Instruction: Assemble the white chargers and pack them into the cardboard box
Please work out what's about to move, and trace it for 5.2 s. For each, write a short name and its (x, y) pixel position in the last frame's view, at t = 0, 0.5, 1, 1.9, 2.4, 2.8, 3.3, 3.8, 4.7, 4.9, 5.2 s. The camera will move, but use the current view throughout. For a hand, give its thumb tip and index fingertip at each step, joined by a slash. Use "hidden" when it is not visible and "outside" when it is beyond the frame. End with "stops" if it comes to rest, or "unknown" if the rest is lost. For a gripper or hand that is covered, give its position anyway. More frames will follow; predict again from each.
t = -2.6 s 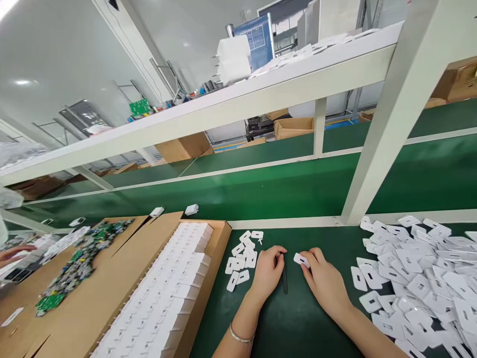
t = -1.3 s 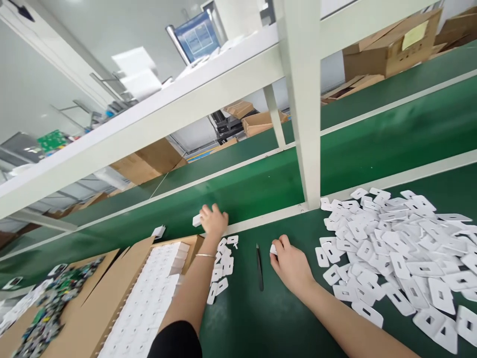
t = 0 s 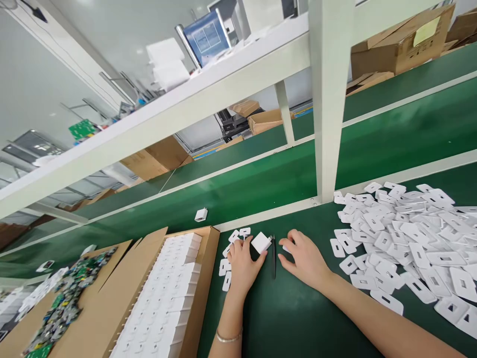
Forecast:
white charger body: (261, 243) (241, 244) (238, 248) (259, 250) (257, 248) (254, 248) (256, 250) (252, 252) (245, 251) (237, 254) (212, 250)
white slotted cover plate: hidden (289, 247) (293, 245) (275, 253) (272, 257) (274, 256) (275, 259) (277, 261) hidden hidden hidden
left hand: (262, 249)/(253, 238) (263, 250)/(248, 244) (262, 249)/(248, 238) (285, 263)/(277, 247) (265, 255)/(273, 247) (267, 252)/(279, 244) (265, 253)/(280, 245) (267, 255)/(282, 248) (261, 243)/(274, 240) (261, 243)/(274, 232) (240, 239)/(241, 228)
right hand: (281, 254)/(280, 247) (285, 248)/(283, 236) (294, 244)/(294, 245) (279, 254)/(271, 247) (280, 252)/(274, 243) (279, 252)/(277, 246) (276, 254)/(276, 247) (278, 252)/(277, 248) (275, 258)/(274, 239) (276, 256)/(272, 238) (282, 244)/(282, 226)

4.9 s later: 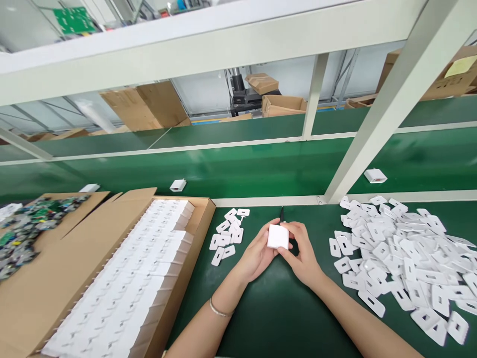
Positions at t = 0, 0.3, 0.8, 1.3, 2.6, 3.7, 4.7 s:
white charger body: (278, 237) (250, 221) (188, 220) (190, 220) hidden hidden hidden
white charger body: (177, 185) (177, 185) (177, 185) (177, 185) (267, 179) (286, 274) (282, 240)
white slotted cover plate: hidden hidden hidden hidden (289, 224) (297, 228) (281, 244)
left hand: (269, 228)/(281, 221) (248, 220)/(247, 209) (190, 222)/(187, 214) (190, 223)/(185, 220) (263, 183)/(256, 179) (289, 253)/(265, 242) (273, 242)/(279, 239)
right hand: (279, 244)/(279, 226) (286, 235)/(289, 217) (306, 227)/(311, 214) (307, 231)/(311, 221) (291, 236)/(290, 227) (299, 234)/(297, 226) (288, 249)/(284, 241)

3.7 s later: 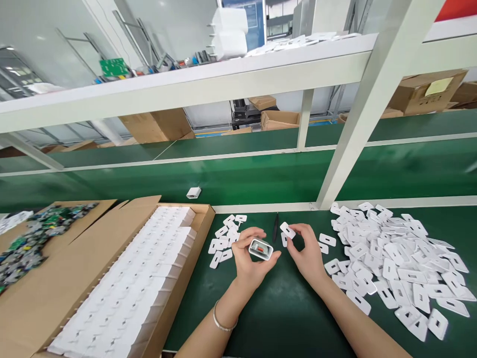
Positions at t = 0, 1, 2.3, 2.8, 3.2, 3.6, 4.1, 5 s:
white charger body: (261, 249) (267, 234) (273, 239) (274, 239) (274, 238) (274, 240) (272, 241) (249, 222)
white slotted cover plate: (288, 231) (272, 245) (276, 252) (277, 249) (275, 251) (277, 250) (276, 253) hidden
left hand: (278, 251)/(257, 241) (266, 243)/(271, 241) (270, 246)/(281, 245) (270, 241)/(282, 239) (270, 244)/(281, 242) (271, 242)/(283, 242) (269, 244)/(280, 241) (259, 227)/(251, 210)
right hand: (290, 236)/(288, 229) (279, 250)/(274, 241) (278, 245)/(274, 242) (281, 240)/(277, 242) (275, 247)/(276, 242) (279, 243)/(275, 242) (275, 248)/(275, 243) (282, 242)/(284, 226)

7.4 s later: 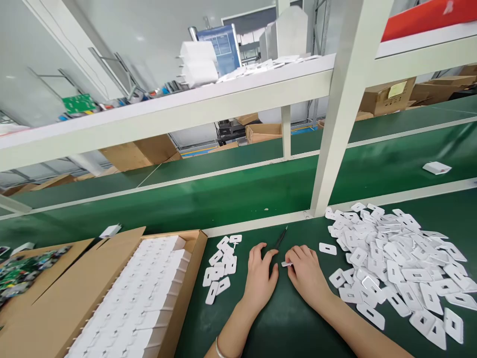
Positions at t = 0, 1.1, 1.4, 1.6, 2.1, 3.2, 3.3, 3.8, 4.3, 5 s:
white charger body: (110, 231) (110, 231) (110, 231) (110, 231) (110, 231) (110, 231) (110, 231) (231, 210) (278, 262) (276, 264)
white slotted cover plate: (287, 264) (287, 261) (288, 260) (288, 258) (286, 259) (278, 253) (278, 254) (278, 252) (279, 252) hidden
black tweezers: (279, 241) (279, 238) (270, 233) stops
left hand: (271, 264)/(277, 253) (271, 262)/(273, 245) (271, 261)/(268, 242) (269, 259)/(264, 241) (276, 260)/(269, 239) (255, 236)/(255, 229) (242, 223)/(237, 215) (231, 215)/(224, 208) (278, 268)/(269, 258) (287, 274)/(278, 254)
right hand: (295, 263)/(287, 265) (284, 259)/(283, 245) (289, 259)/(290, 254) (291, 259)/(288, 256) (288, 261)/(285, 256) (284, 256)/(284, 251) (284, 256)/(284, 251) (285, 256)/(285, 250) (288, 255)/(283, 251) (283, 266)/(274, 262)

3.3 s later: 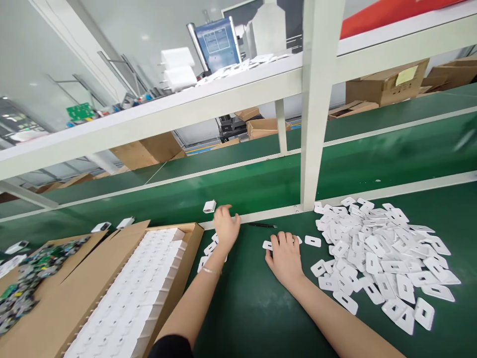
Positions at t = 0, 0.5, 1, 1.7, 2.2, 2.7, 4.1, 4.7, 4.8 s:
white charger body: (209, 207) (224, 205) (255, 250) (256, 254) (252, 252) (250, 248) (254, 248) stops
white slotted cover plate: (268, 246) (269, 244) (269, 243) hidden hidden (260, 249) (259, 258) stops
left hand: (235, 216)/(230, 209) (226, 208)/(219, 202) (261, 256)/(251, 247) (269, 262)/(262, 244) (264, 264)/(258, 244) (251, 255)/(255, 241) (252, 252)/(263, 243) (265, 261)/(265, 243) (256, 255)/(265, 242)
right hand: (272, 247)/(272, 242) (273, 247)/(274, 241) (276, 246)/(271, 242) (269, 256)/(261, 252) (272, 255)/(264, 253) (263, 252)/(261, 245) stops

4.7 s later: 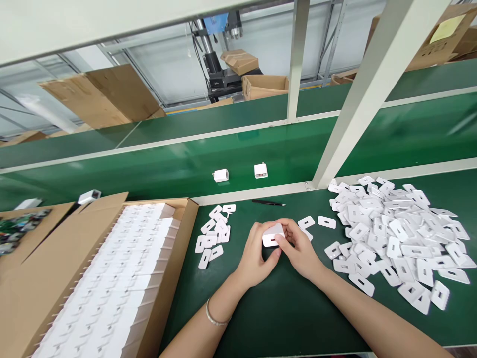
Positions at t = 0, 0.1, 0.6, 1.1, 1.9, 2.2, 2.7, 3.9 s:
white charger body: (273, 235) (272, 234) (272, 237) (272, 237) (206, 204) (159, 206) (175, 210) hidden
white charger body: (89, 197) (89, 197) (89, 197) (89, 197) (89, 197) (89, 197) (89, 197) (257, 171)
white slotted cover plate: (306, 235) (306, 235) (306, 235) (306, 235) (306, 235) (295, 234) (277, 233) (270, 230)
left hand: (279, 245)/(278, 225) (269, 239)/(278, 224) (266, 235)/(278, 229) (260, 236)/(274, 226) (209, 203)/(194, 191) (170, 202)/(155, 196) (181, 208)/(172, 207) (234, 171)/(233, 172)
right hand: (276, 233)/(273, 227) (275, 234)/(273, 227) (276, 232)/(273, 230) (274, 238)/(273, 227) (273, 229)/(274, 214) (279, 231)/(278, 218) (277, 236)/(273, 225) (275, 233)/(272, 230)

